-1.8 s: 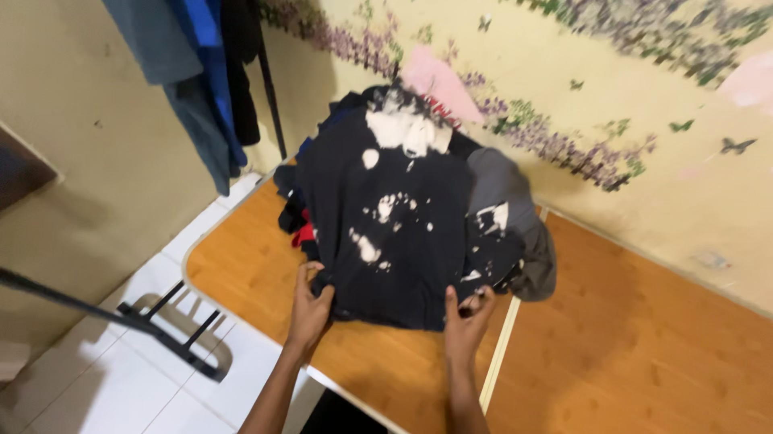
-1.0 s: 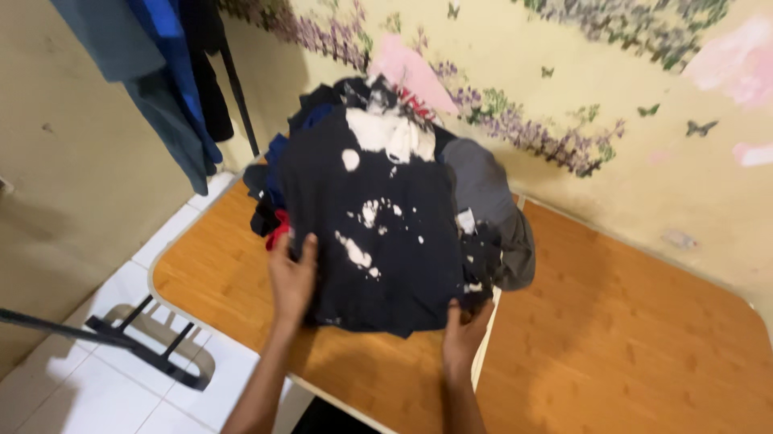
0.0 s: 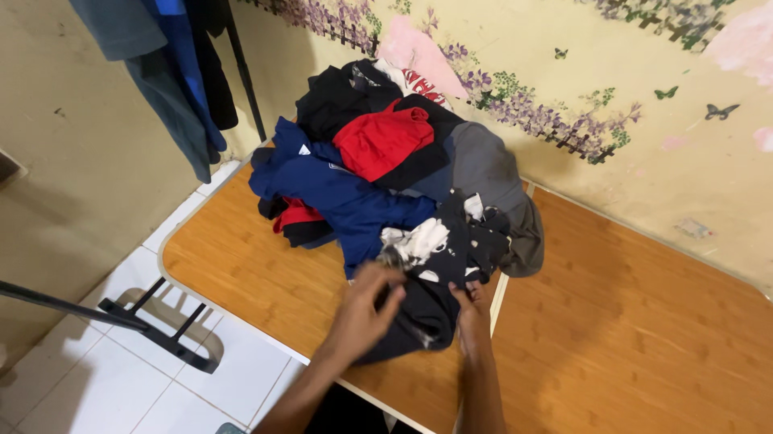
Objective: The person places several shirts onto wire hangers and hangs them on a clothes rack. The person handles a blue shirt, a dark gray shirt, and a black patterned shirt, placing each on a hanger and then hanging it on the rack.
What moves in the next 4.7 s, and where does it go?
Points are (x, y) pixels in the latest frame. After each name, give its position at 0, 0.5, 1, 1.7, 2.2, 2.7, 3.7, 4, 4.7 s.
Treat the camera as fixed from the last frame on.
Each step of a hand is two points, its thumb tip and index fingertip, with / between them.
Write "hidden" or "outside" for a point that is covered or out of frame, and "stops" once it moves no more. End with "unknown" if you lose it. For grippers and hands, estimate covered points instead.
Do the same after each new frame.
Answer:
black bleach-patterned shirt: (435, 271) (449, 330) (450, 317) (468, 348) (506, 363) (495, 350) (569, 415) (535, 390) (488, 313)
navy blue printed T-shirt: (338, 199) (337, 212) (333, 206) (338, 213) (317, 202) stops
left hand: (401, 294)/(399, 276) (388, 279)/(371, 252) (389, 280)/(370, 255) (389, 271)/(375, 242) (456, 378)/(437, 343) (448, 341)/(444, 303) (487, 350)/(483, 333) (485, 344)/(485, 320) (394, 296)/(369, 269)
right hand: (454, 285)/(458, 266) (501, 292)/(491, 279) (492, 298)/(536, 286) (536, 373)/(520, 349) (591, 414)/(587, 389) (501, 356)/(524, 354) outside/(602, 403) (593, 425)/(573, 384) (504, 352)/(545, 339)

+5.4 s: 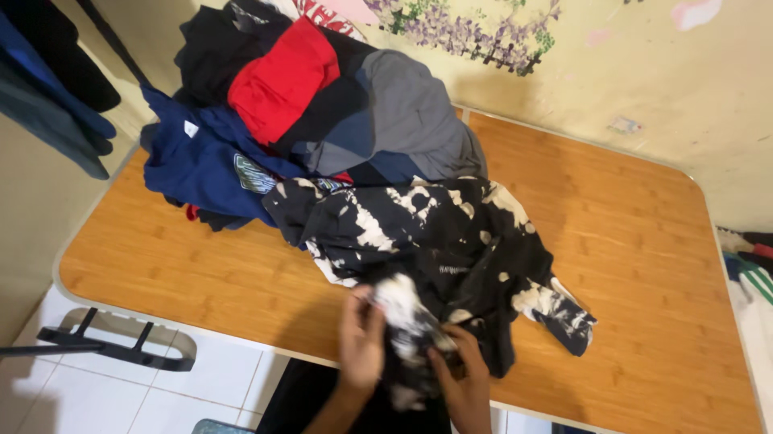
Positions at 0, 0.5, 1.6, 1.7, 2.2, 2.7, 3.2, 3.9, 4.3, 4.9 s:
black bleach-patterned shirt: (435, 259) (421, 266) (419, 264) (420, 263) (423, 267) (420, 265) (419, 263) (416, 269) (393, 266) (398, 274)
left hand: (379, 305)/(378, 289) (369, 308)/(320, 272) (385, 326)/(390, 318) (386, 330)/(389, 322) (366, 314)/(352, 290) (379, 317)/(376, 308) (400, 341)/(387, 318) (396, 346)/(390, 300) (364, 311)/(362, 282) (367, 325)/(363, 283)
right hand: (434, 354)/(441, 337) (409, 373)/(403, 349) (402, 339)/(410, 313) (409, 339)/(415, 315) (427, 332)/(423, 302) (406, 330)/(410, 314) (413, 334)/(411, 326) (474, 337)/(466, 318) (397, 379)/(409, 317) (485, 322)/(486, 299)

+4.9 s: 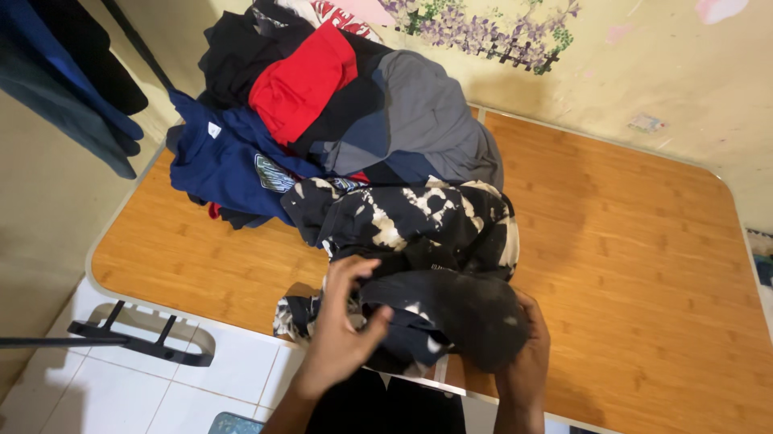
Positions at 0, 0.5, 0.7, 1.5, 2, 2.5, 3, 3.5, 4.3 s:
black bleach-patterned shirt: (411, 265) (405, 264) (409, 259) (416, 262) (430, 269) (429, 258) (445, 255) (401, 253) (430, 265)
left hand: (380, 314)/(376, 273) (399, 297)/(400, 264) (389, 266)/(392, 238) (444, 276)/(481, 246) (389, 318)/(393, 286) (315, 200)/(306, 176) (344, 233)/(339, 242) (424, 315)/(413, 303) (466, 347)/(468, 331)
right hand: (498, 314)/(499, 291) (459, 322)/(481, 299) (397, 361)/(446, 315) (467, 327)/(510, 291) (533, 278)/(538, 260) (635, 251)/(620, 248) (675, 221)/(645, 206) (513, 266)/(511, 261) (511, 313)/(506, 298)

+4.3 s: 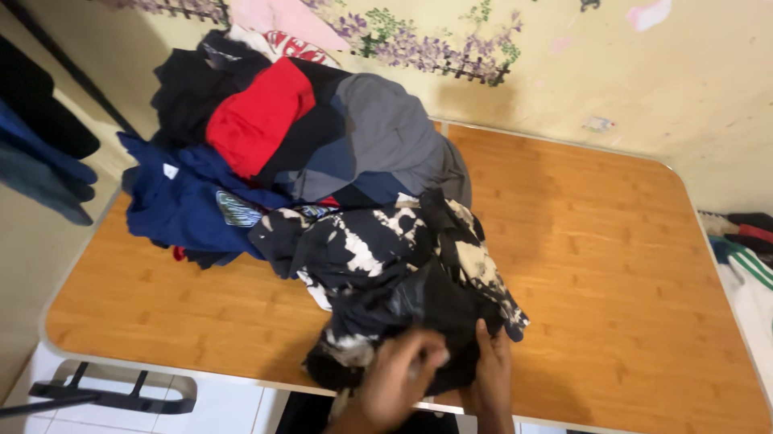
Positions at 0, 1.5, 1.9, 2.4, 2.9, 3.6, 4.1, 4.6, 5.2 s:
black bleach-patterned shirt: (399, 283) (410, 309) (409, 311) (406, 314) (409, 312) (434, 245) (436, 233) (405, 265) (412, 279)
left hand: (438, 362)/(438, 346) (421, 237)/(417, 227) (420, 237)/(416, 229) (419, 238)/(413, 229) (389, 243)/(380, 238) (356, 163)/(341, 177) (375, 208)/(338, 180) (323, 226)/(310, 226) (308, 197)/(303, 196)
right hand: (482, 321)/(478, 305) (471, 322)/(480, 310) (471, 321)/(481, 308) (473, 319)/(482, 308) (511, 308)/(513, 294) (604, 168)/(617, 156) (604, 84)/(604, 77) (369, 345)/(377, 322) (516, 323)/(509, 324)

